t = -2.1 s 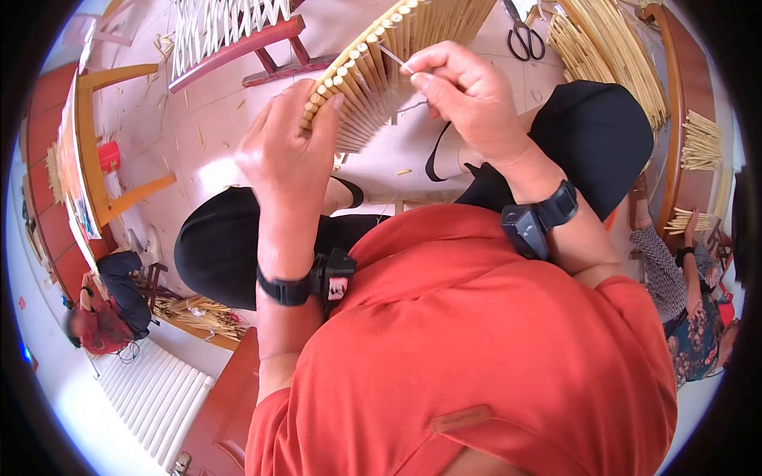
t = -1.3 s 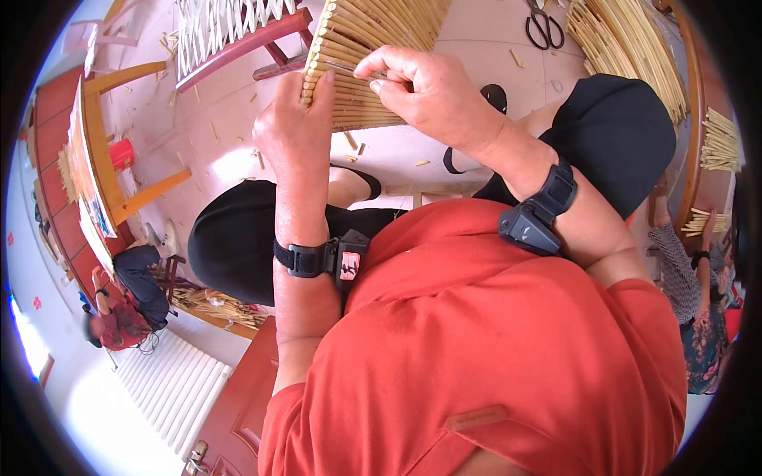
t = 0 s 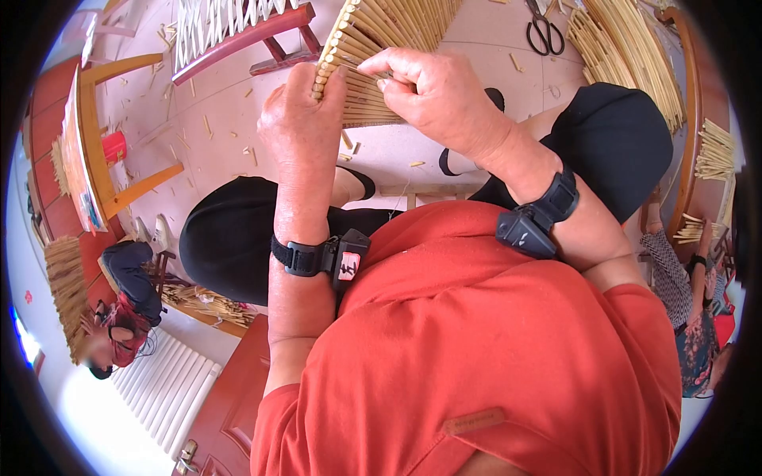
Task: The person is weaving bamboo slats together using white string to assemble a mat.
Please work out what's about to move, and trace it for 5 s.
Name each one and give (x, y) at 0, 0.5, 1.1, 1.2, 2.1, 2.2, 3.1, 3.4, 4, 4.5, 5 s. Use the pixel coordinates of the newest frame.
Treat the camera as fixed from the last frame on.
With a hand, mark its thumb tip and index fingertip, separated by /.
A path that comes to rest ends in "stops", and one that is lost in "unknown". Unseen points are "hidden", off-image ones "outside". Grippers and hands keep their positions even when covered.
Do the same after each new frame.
bamboo slat mat: (388, 36) (392, 35) (400, 29) (397, 30) (380, 18) (381, 17) (398, 33) (407, 37) (400, 33) (409, 20) (451, 72)
metal needle: (361, 71) (361, 69) (364, 75) (372, 77) (374, 81) (373, 80) hidden hidden (422, 70) (416, 65) hidden
left hand: (339, 71)/(318, 84) (342, 74)/(322, 91) (343, 78)/(323, 95) (349, 83)/(329, 95) (351, 97)/(340, 85) (351, 97)/(340, 85) (421, 150)/(404, 94) (426, 148)/(417, 91) (403, 136)/(409, 84) (401, 144)/(411, 96) (423, 334)/(406, 298)
right hand: (389, 81)/(366, 66) (392, 84)/(371, 70) (388, 83)/(371, 73) (400, 93)/(382, 87) (402, 100)/(387, 94) (395, 94)/(380, 89) (444, 87)/(440, 95) (451, 71)/(452, 85) (424, 63)/(430, 63) (428, 65)/(440, 70) (571, 118)/(530, 57)

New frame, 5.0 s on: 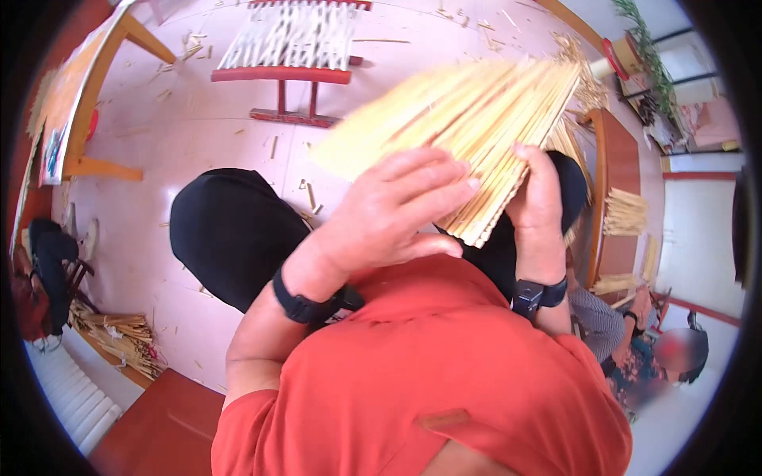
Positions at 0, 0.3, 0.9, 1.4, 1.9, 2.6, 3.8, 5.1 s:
bamboo slat mat: (464, 125) (426, 82) (296, 66) (297, 61) (327, 84) (319, 69) (312, 64) (323, 64)
white string: hidden hidden (309, 153) hidden hidden hidden (302, 111) (320, 113)
left hand: (460, 246)/(473, 184) (261, 147)/(233, 124) (266, 138)/(267, 135) (272, 122)/(293, 119) (283, 132)/(291, 128) (283, 122)/(289, 126) (287, 120)/(299, 120) (270, 122)/(285, 121)
right hand: (517, 143)/(499, 124) (497, 119)/(484, 83) (350, 112)/(354, 116) (307, 114)/(308, 108) (280, 119)/(281, 116) outside (287, 74)/(290, 90) (322, 78)/(326, 78)

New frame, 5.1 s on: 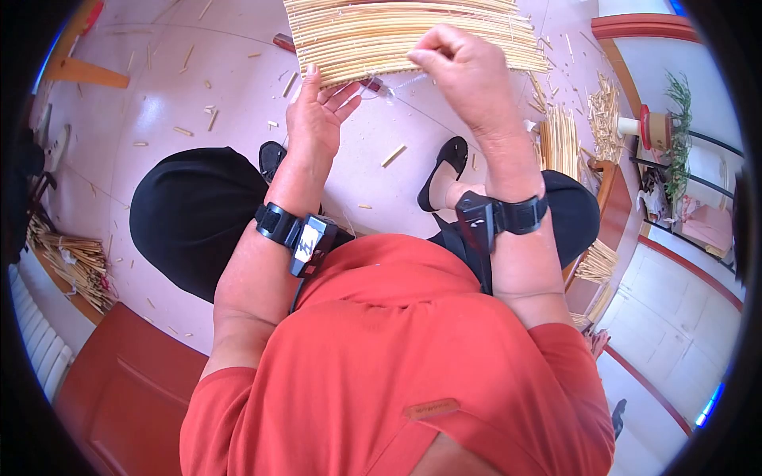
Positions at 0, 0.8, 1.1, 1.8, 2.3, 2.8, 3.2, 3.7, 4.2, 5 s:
white string: (393, 88) (368, 84) (371, 83) (365, 85) (365, 85) (363, 83) (364, 85) (365, 86) (365, 86) (359, 94)
right hand: (420, 51)/(422, 52) (392, 62)/(387, 65) (389, 65)/(384, 70) (381, 64)/(381, 68) (382, 66)/(379, 63) (375, 56)/(377, 57) (382, 57)/(377, 60) (380, 59)/(375, 61) (380, 58)/(375, 60) (364, 63)/(369, 59)

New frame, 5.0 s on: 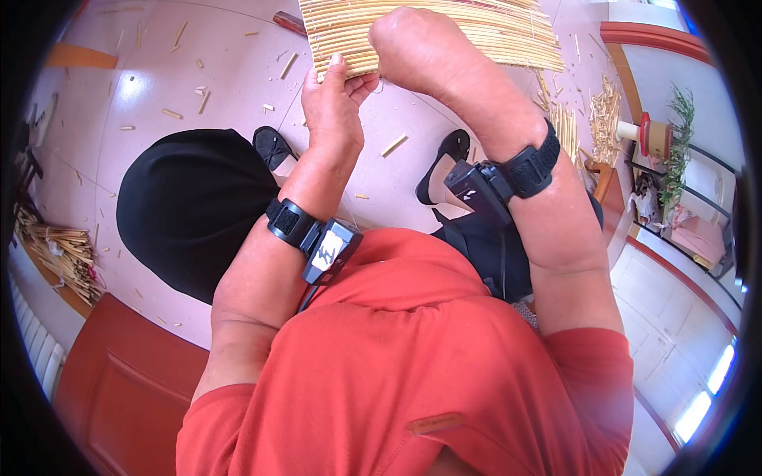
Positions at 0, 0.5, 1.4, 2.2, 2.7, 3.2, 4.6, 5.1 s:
bamboo slat mat: (429, 10) (428, 11) outside (626, 117) (646, 137) outside outside outside
white string: (380, 86) (379, 88) (389, 73) (641, 203) (634, 232) (518, 111) hidden hidden
left hand: (336, 55)/(345, 53) (337, 57)/(344, 53) (336, 40)/(344, 40) (479, 223)/(519, 134) (487, 246)/(528, 154) (314, 35)/outside (387, 59)/(392, 53) (358, 53)/(358, 35)
right hand: (388, 52)/(392, 47) (393, 61)/(391, 52) (415, 47)/(400, 14) (671, 196)/(676, 175) (664, 234)/(677, 218) (543, 89)/(537, 87) (453, 88)/(448, 75) (369, 59)/(376, 54)

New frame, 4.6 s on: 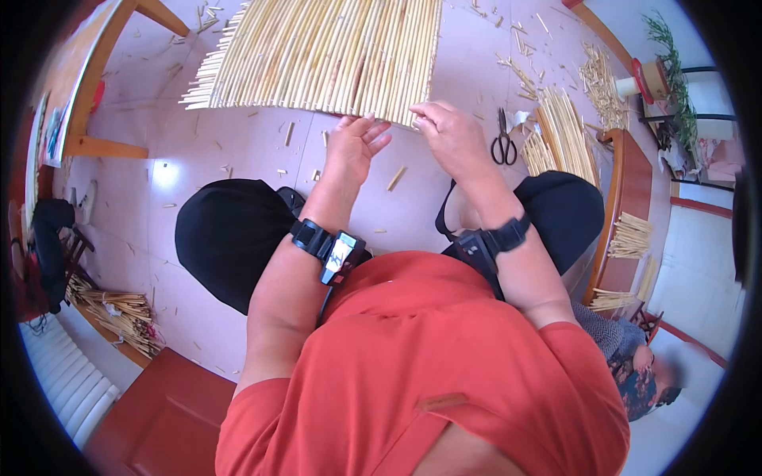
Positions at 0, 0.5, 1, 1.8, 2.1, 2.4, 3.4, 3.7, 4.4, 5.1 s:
bamboo slat mat: (333, 50) (310, 30) (311, 27) (318, 54) (311, 59) (312, 59) (303, 60) (308, 61) (315, 64) (305, 52)
white string: hidden hidden hidden (334, 65) (345, 75) (357, 39) (359, 86) (338, 88) (314, 115) (368, 121)
metal needle: hidden hidden hidden (350, 54) (400, 13) outside hidden hidden hidden hidden
left hand: (367, 117)/(370, 111) (341, 121)/(337, 105) (338, 121)/(333, 104) (317, 120)/(315, 108) (322, 118)/(319, 107) (321, 119)/(317, 107) (322, 119)/(324, 113) (317, 118)/(321, 114) (305, 111)/(312, 109) (323, 128)/(291, 90)
right hand: (423, 126)/(416, 115) (350, 125)/(353, 119) (344, 116)/(348, 113) (379, 23)/(366, 34) (427, 2)/(407, 13) outside (330, 133)/(342, 141) (323, 108)/(327, 115) (330, 80)/(338, 90) (403, 126)/(415, 135)

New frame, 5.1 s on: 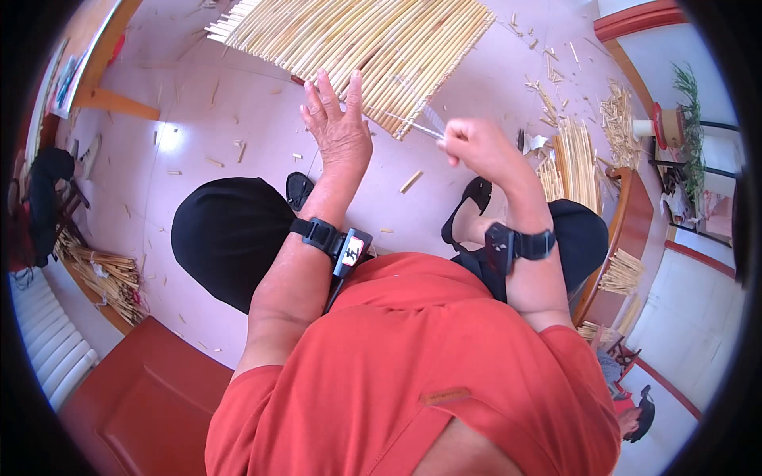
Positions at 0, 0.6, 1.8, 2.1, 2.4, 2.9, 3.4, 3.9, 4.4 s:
bamboo slat mat: (357, 42) (377, 30) (438, 129) (428, 122) (429, 125) (427, 120) (434, 108) stops
white string: (411, 124) (496, 184) (531, 189) (530, 175) (538, 177) (470, 203) (415, 137) hidden hidden
metal needle: hidden hidden hidden hidden hidden (454, 156) (409, 126) (410, 127) (420, 130)
left hand: (360, 121)/(337, 78) (396, 118)/(392, 107) (376, 139)/(372, 119) (367, 132)/(358, 115) (365, 130)/(357, 119) (371, 132)/(364, 119) (376, 129)/(370, 113) (378, 130)/(372, 114) (383, 131)/(380, 114)
right hand: (446, 137)/(454, 147) (558, 244)/(559, 245) (628, 274)/(627, 273) (641, 270)/(638, 267) (649, 269)/(645, 267) (465, 173)/(459, 170) (419, 140)/(412, 122) (419, 138)/(410, 118) (430, 135)/(418, 124)

